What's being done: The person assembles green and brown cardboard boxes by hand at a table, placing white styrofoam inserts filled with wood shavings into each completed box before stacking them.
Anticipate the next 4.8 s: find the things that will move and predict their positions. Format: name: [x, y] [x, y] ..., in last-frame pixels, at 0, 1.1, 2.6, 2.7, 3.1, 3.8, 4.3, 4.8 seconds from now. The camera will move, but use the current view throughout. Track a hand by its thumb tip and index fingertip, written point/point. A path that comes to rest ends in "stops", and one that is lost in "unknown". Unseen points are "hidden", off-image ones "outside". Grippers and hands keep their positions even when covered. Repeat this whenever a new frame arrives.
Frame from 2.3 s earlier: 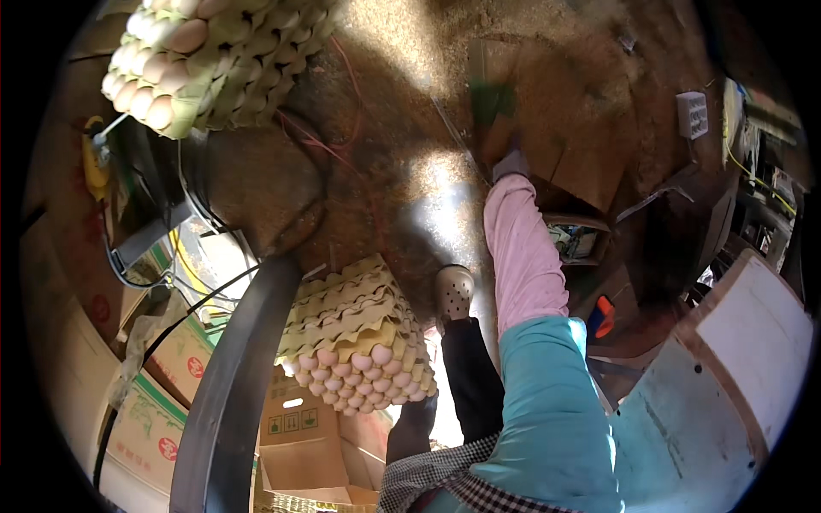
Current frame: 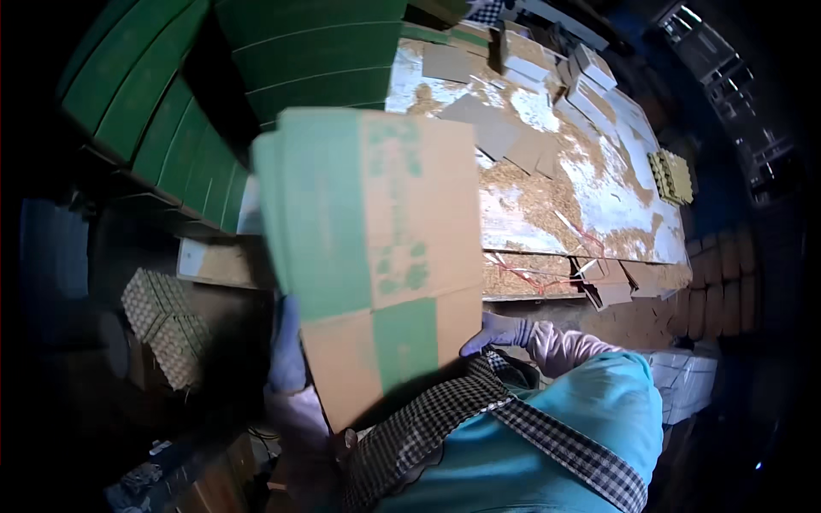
bundle of flat green and brown cartons: [372, 250] [499, 210] hidden [470, 221] stops
green and brown cardboard box: hidden [546, 191] [567, 156] [559, 167] [512, 199] [527, 192] [553, 180] [553, 180]
white styrofoam insert with wood shavings: [590, 103] [590, 103] [590, 103] [590, 103] [588, 98] [607, 139] [570, 162] [553, 168]
left hand: [314, 306]/[307, 270] [466, 248]/[444, 224] [490, 186]/[478, 155] [454, 162]/[443, 146] [457, 195]/[439, 162] [475, 175]/[452, 145] [504, 140]/[490, 130] [508, 141]/[492, 124]
right hand: [464, 353]/[441, 322] [585, 240]/[597, 213] [545, 177]/[535, 150] [530, 194]/[522, 170] [596, 113]/[599, 124] [629, 178]/[619, 171] [612, 183]/[606, 171] [585, 198]/[584, 191]

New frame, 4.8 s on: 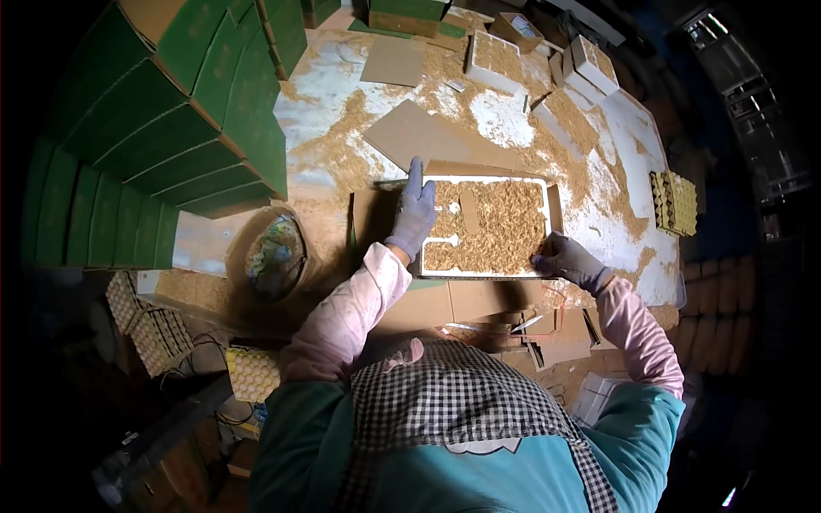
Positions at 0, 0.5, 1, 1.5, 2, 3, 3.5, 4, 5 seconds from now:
green and brown cardboard box: [485, 233] [485, 233] [485, 233] [485, 233] [485, 233] [485, 233] [474, 225] [475, 29] hidden
white styrofoam insert with wood shavings: [484, 227] [462, 231] [472, 231] [472, 231] [472, 231] hidden hidden hidden hidden
brown cardboard sheet: [408, 136] [408, 136] [409, 139] [527, 131] [546, 161] [469, 227] hidden hidden hidden
left hand: [431, 186]/[417, 159] [387, 148]/[366, 134] [372, 133]/[363, 128] [292, 143]/[286, 130] [265, 260]/[262, 257] [455, 268]/[451, 245] [442, 242]/[399, 209] unknown
right hand: [532, 262]/[539, 247] [458, 225]/[476, 203] [579, 334]/[587, 303] [586, 183]/[576, 154] [581, 237]/[580, 208] [488, 274]/[472, 254] [497, 246]/[505, 204] [541, 95]/[524, 70] [498, 323]/[537, 278]

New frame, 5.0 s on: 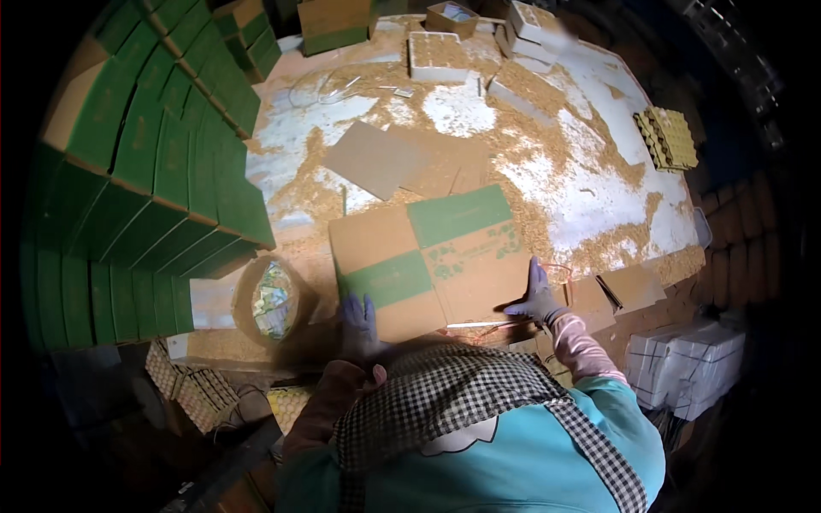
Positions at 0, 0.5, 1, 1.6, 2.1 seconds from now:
green and brown cardboard box: [430, 263] [448, 231] [450, 236] [450, 249] [409, 238]
left hand: [391, 337]/[365, 299] [323, 303]/[316, 281] [436, 269]/[434, 205] [436, 265]/[425, 231] [335, 269]/[320, 248]
right hand: [503, 312]/[533, 257] [528, 256]/[533, 211] [466, 215]/[496, 156] [514, 213]/[501, 202] [369, 321]/[356, 299]

